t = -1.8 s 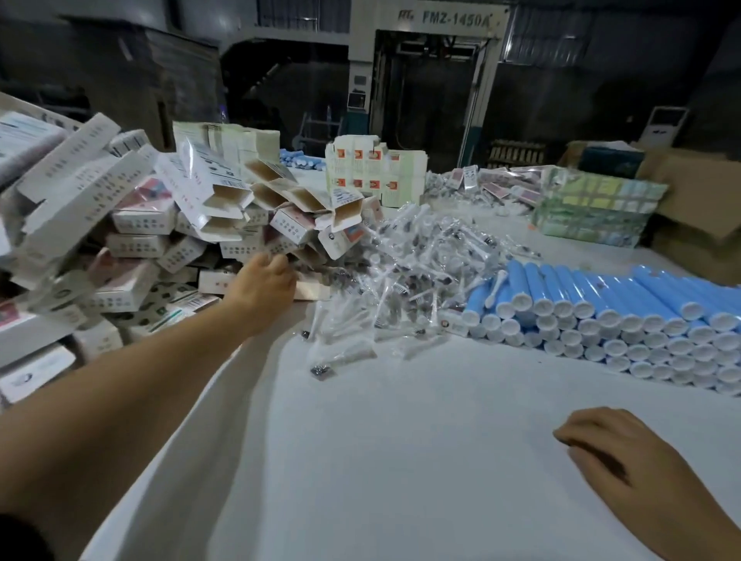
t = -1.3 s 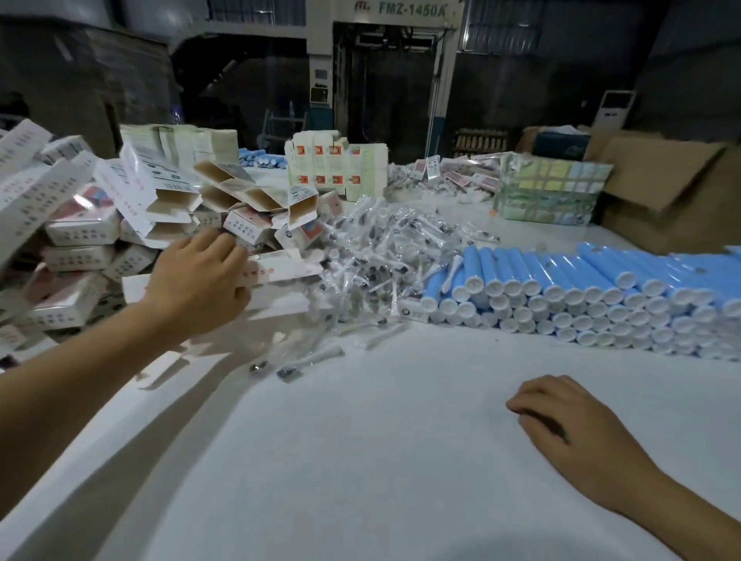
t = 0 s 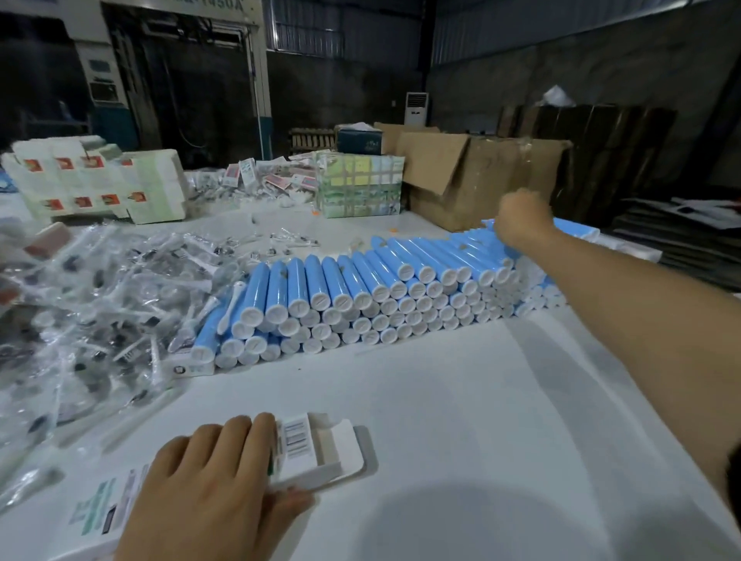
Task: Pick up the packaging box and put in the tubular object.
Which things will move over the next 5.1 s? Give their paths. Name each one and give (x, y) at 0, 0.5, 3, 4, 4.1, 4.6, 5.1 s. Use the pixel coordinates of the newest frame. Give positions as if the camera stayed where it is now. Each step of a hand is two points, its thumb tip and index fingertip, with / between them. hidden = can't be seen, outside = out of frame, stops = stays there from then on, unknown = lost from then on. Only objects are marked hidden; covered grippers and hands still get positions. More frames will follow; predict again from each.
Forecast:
white printed packaging box: (203, 486) (213, 479) (227, 477) (214, 474) (212, 478) (194, 469) (203, 472)
left hand: (313, 475)/(258, 434) (317, 472)/(264, 428) (311, 477)/(265, 413) (314, 472)/(260, 405) (310, 469)/(257, 399) (298, 448)/(241, 383) (304, 481)/(244, 424)
right hand: (505, 219)/(510, 215) (493, 219)/(507, 220) (285, 297)/(284, 288) (321, 382)/(305, 386) (340, 368)/(309, 371) (320, 437)/(302, 409) (298, 421)/(324, 364)

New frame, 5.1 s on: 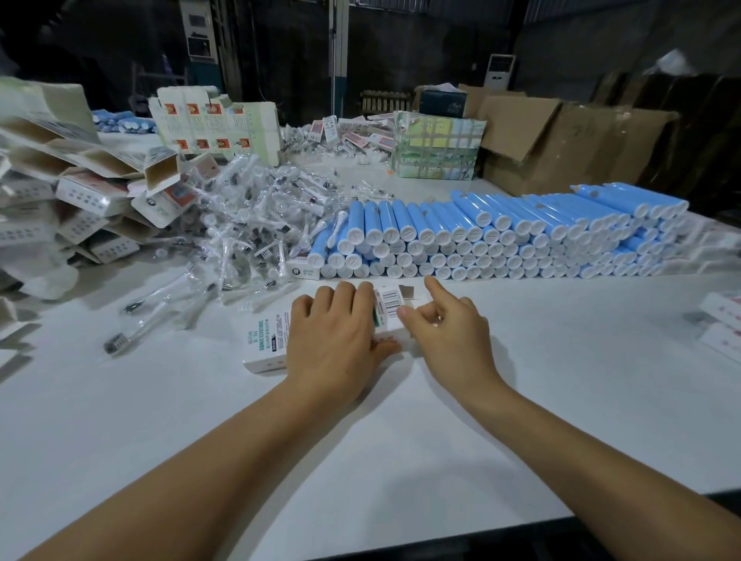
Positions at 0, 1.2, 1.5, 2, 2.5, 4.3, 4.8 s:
white printed packaging box: (328, 327) (342, 329) (344, 328) (344, 324) (337, 326) hidden hidden
left hand: (393, 350)/(355, 303) (387, 353)/(373, 293) (391, 341)/(371, 290) (399, 339)/(373, 288) (404, 326)/(369, 273) unknown
right hand: (398, 301)/(417, 269) (405, 311)/(407, 286) (413, 297)/(394, 288) (424, 306)/(409, 281) (403, 315)/(410, 280) unknown

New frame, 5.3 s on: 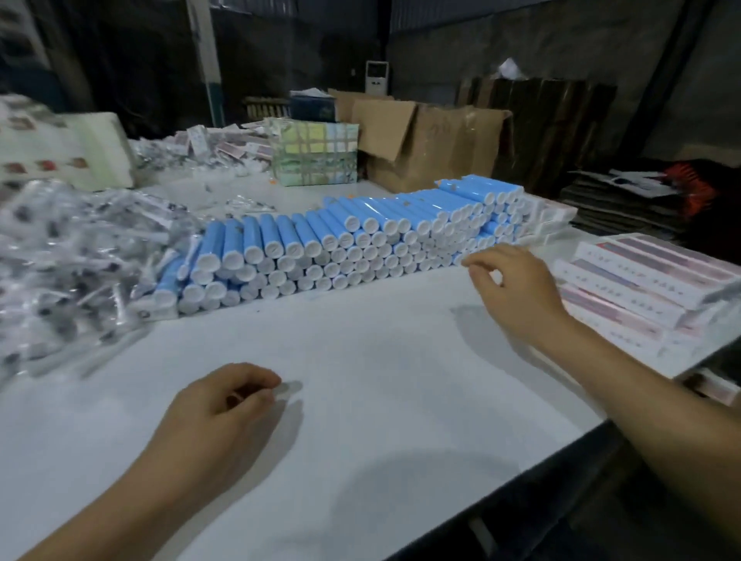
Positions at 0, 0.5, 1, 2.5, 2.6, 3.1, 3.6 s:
white printed packaging box: hidden outside hidden (174, 395) (170, 396) (181, 393) (165, 397)
blue tubular toothbrush handle: hidden hidden hidden hidden hidden (352, 220) (333, 200)

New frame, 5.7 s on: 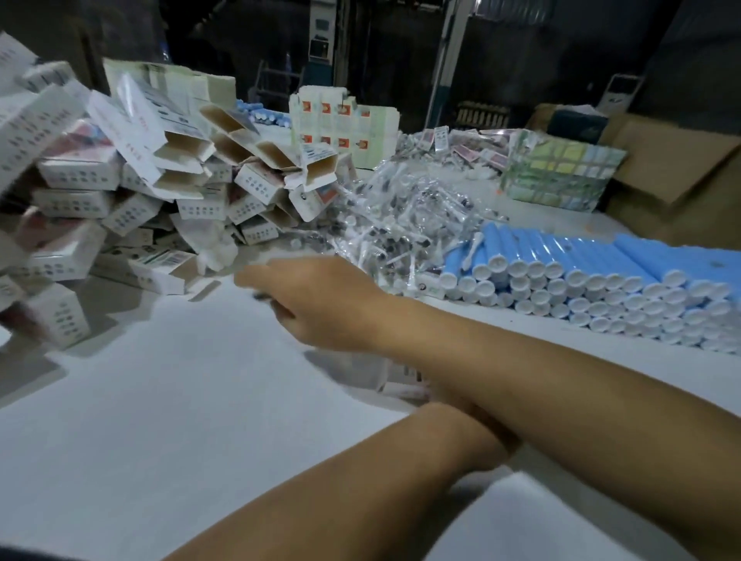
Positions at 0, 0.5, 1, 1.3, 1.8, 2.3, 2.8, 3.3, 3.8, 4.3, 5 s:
white printed packaging box: hidden (468, 373) (478, 372) (478, 368) (459, 358) (469, 369) (477, 368) (486, 371) (489, 365) stops
plastic-wrapped brush head: (264, 295) (607, 355) (593, 351) hidden hidden hidden hidden hidden hidden hidden hidden
right hand: (279, 296)/(244, 284) (645, 339)/(660, 339) (586, 344)/(608, 347) (579, 335)/(565, 345) (570, 363)/(561, 357) (551, 361)/(546, 352) (599, 343)/(610, 317) (564, 358)/(545, 337) (587, 346)/(553, 333) (582, 355)/(567, 325) (571, 363)/(581, 323)

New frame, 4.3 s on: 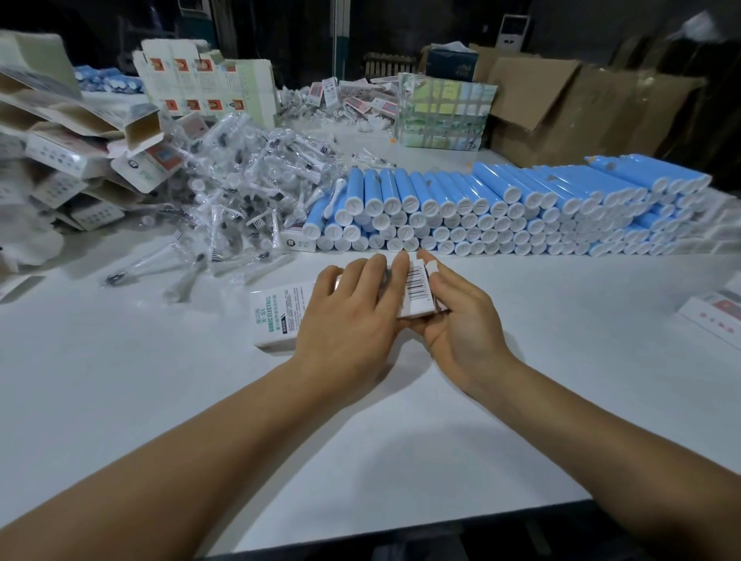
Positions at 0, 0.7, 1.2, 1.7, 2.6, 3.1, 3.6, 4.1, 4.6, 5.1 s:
white printed packaging box: (344, 304) (345, 304) (337, 304) (350, 261) hidden hidden outside hidden hidden hidden
left hand: (391, 316)/(383, 256) (405, 307)/(388, 260) (385, 322)/(378, 259) (401, 246)/(370, 185) unknown
right hand: (424, 276)/(410, 251) (413, 285)/(425, 248) (401, 292)/(393, 264) (409, 276)/(423, 228) unknown

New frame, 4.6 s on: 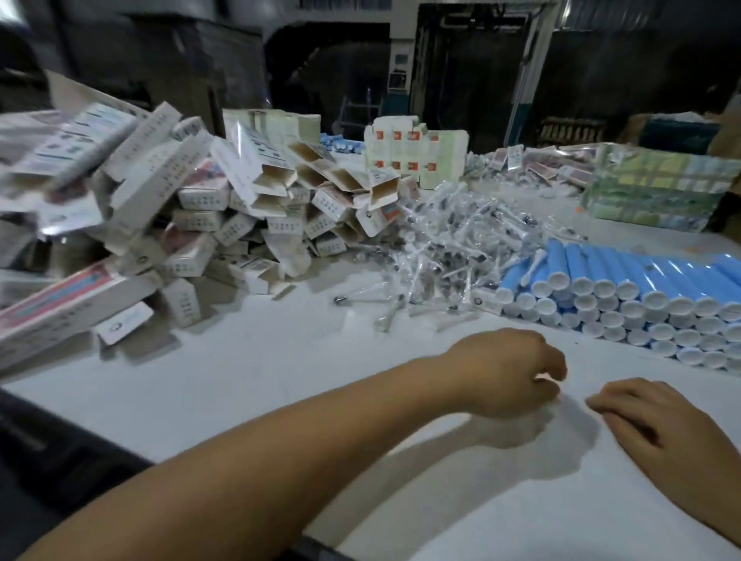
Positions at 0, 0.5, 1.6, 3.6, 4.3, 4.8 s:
white printed packaging box: (264, 160) hidden (389, 201) (471, 414) (514, 391) (518, 398)

